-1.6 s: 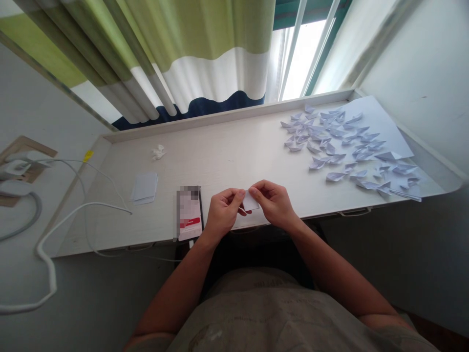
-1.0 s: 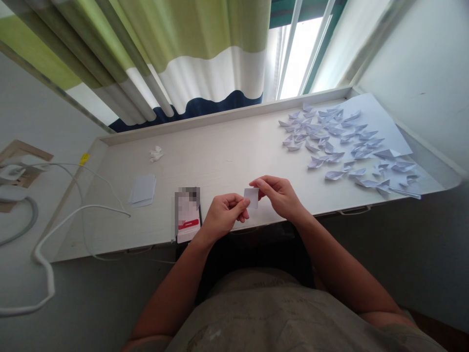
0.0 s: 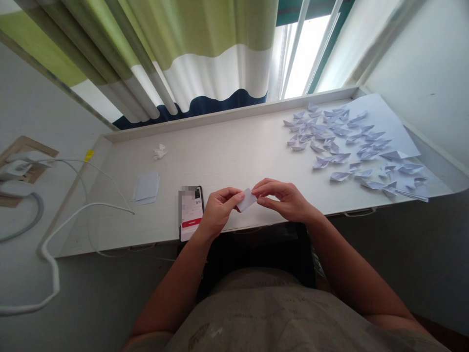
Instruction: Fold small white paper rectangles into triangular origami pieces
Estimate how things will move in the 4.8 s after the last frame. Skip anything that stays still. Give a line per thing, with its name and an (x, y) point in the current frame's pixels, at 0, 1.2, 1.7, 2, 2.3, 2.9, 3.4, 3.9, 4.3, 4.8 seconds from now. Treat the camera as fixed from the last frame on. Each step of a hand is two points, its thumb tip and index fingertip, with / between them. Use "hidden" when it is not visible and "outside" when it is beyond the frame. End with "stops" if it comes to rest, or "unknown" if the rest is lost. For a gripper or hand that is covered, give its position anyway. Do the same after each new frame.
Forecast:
small white folded paper: (247, 200) (257, 206) (260, 209) (260, 210) (260, 212) (263, 215) (254, 197) (254, 194) (252, 195) (257, 189)
left hand: (248, 194)/(246, 198) (260, 203)/(256, 207) (261, 201)/(261, 208) (259, 205)/(261, 207) (264, 210)/(264, 212) (268, 214)/(264, 213) (256, 199)/(253, 203) (255, 195)/(251, 193) (251, 198)/(250, 191) (260, 203)/(255, 202)
right hand: (257, 202)/(250, 196) (248, 208)/(247, 203) (260, 206)/(253, 204) (256, 199)/(256, 204) (254, 205)/(258, 207) (252, 206)/(261, 208) (253, 199)/(258, 207) (255, 195)/(253, 194) (257, 198)/(252, 195) (254, 198)/(258, 197)

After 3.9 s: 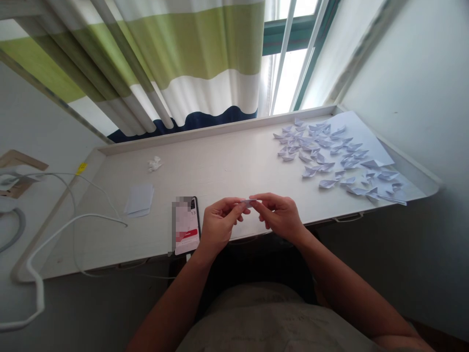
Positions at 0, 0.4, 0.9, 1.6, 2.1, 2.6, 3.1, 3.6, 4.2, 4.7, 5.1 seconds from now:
small white folded paper: (248, 203) (246, 203) (251, 198) (252, 200) (251, 202) (245, 200) (247, 201) (251, 205) (235, 200) (241, 207) (241, 211)
left hand: (249, 204)/(246, 202) (245, 207)/(244, 200) (254, 211)/(250, 210) (255, 209)/(243, 209) (253, 209)/(244, 211) (249, 206)/(240, 206) (250, 207)/(242, 206) (254, 212)/(248, 218) (238, 198)/(237, 195) (244, 207)/(242, 199) (241, 208)/(241, 208)
right hand: (249, 203)/(247, 203) (251, 207)/(247, 203) (248, 207)/(252, 206) (247, 205)/(250, 188) (244, 208)/(250, 193) (243, 207)/(245, 207) (248, 201)/(247, 212) (245, 205)/(247, 207) (240, 210)/(235, 209) (241, 207)/(237, 202) (238, 212)/(245, 209)

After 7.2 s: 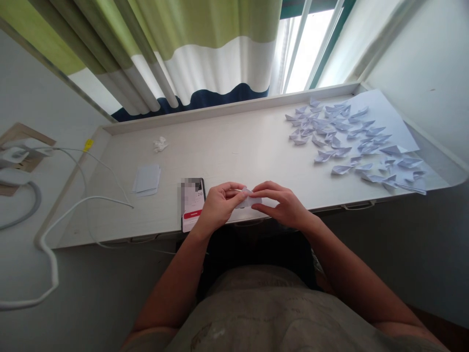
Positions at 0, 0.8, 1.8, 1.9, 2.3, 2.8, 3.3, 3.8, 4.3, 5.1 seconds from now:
left hand: (253, 194)/(248, 191) (252, 204)/(246, 196) (247, 197)/(246, 192) (247, 196)/(245, 192) (253, 199)/(247, 193) (252, 205)/(245, 200) (251, 200)/(244, 200) (250, 201)/(251, 192) (248, 198)/(253, 195) (259, 201)/(253, 204)
right hand: (252, 207)/(245, 199) (254, 197)/(256, 200) (249, 197)/(254, 197) (249, 198)/(254, 196) (248, 196)/(253, 194) (247, 205)/(252, 206) (252, 200)/(254, 205) (254, 200)/(251, 197) (255, 197)/(253, 195) (251, 190)/(255, 199)

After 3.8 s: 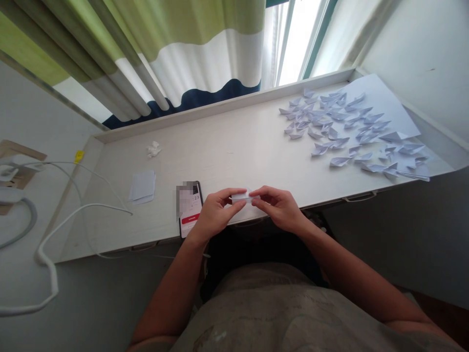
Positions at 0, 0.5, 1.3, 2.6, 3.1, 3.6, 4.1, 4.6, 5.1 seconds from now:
small white folded paper: (242, 198) (251, 196) (252, 198) (245, 199) (245, 203) (246, 203) (249, 202) (248, 202) (247, 193)
left hand: (247, 202)/(248, 192) (245, 199)/(250, 196) (255, 201)/(251, 204) (243, 197)/(248, 194) (244, 202)/(251, 194) (246, 201)/(251, 197) (248, 196)/(247, 194) (244, 193)/(243, 194) (240, 193)/(234, 192)
right hand: (251, 201)/(248, 198) (251, 197)/(250, 195) (247, 191)/(251, 200) (245, 195)/(242, 195) (246, 196)/(247, 202) (248, 195)/(249, 198) (245, 194)/(245, 187) (249, 198)/(238, 199) (249, 198)/(252, 189)

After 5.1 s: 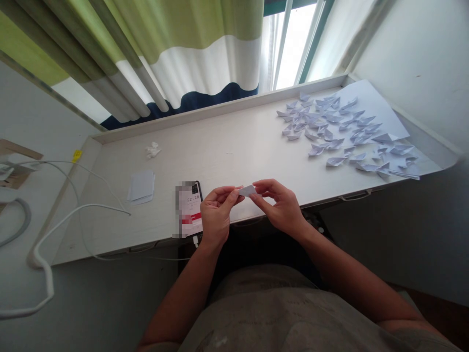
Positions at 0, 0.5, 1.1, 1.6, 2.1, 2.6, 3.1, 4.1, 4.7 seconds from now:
left hand: (241, 190)/(234, 190) (249, 192)/(249, 196) (252, 196)/(248, 187) (252, 190)/(250, 186) (253, 192)/(249, 191) (253, 190)/(253, 192) (250, 193)/(245, 182) (252, 194)/(256, 190) (248, 193)/(255, 188)
right hand: (249, 195)/(252, 187) (256, 189)/(264, 183) (260, 186)/(257, 182) (258, 188)/(255, 185) (255, 190)/(255, 192) (253, 190)/(255, 188) (252, 189)/(259, 184) (255, 189)/(249, 188) (252, 191)/(244, 182)

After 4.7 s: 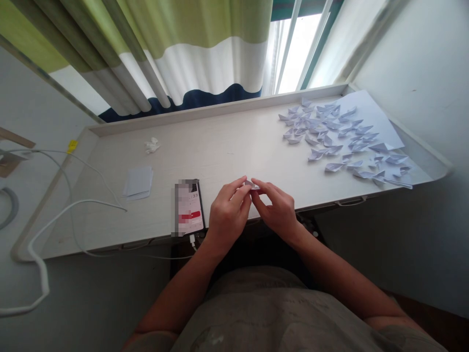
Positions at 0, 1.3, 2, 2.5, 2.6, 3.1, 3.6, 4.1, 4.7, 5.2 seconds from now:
small white folded paper: (251, 186) (246, 187) (251, 201) (252, 201) (252, 201) (253, 202) (245, 194) (248, 198) stops
left hand: (248, 194)/(256, 188) (255, 196)/(236, 187) (256, 196)/(248, 201) (257, 199)/(248, 201) (258, 200)/(251, 201) (264, 204)/(261, 207) (251, 195)/(249, 193) (251, 198)/(253, 198) (248, 199)/(246, 199) (251, 197)/(245, 195)
right hand: (253, 191)/(246, 183) (246, 191)/(247, 183) (248, 191)/(251, 196) (249, 193)/(253, 201) (250, 189)/(253, 198) (249, 191)/(256, 202) (250, 205)/(244, 201) (251, 198)/(250, 201) stops

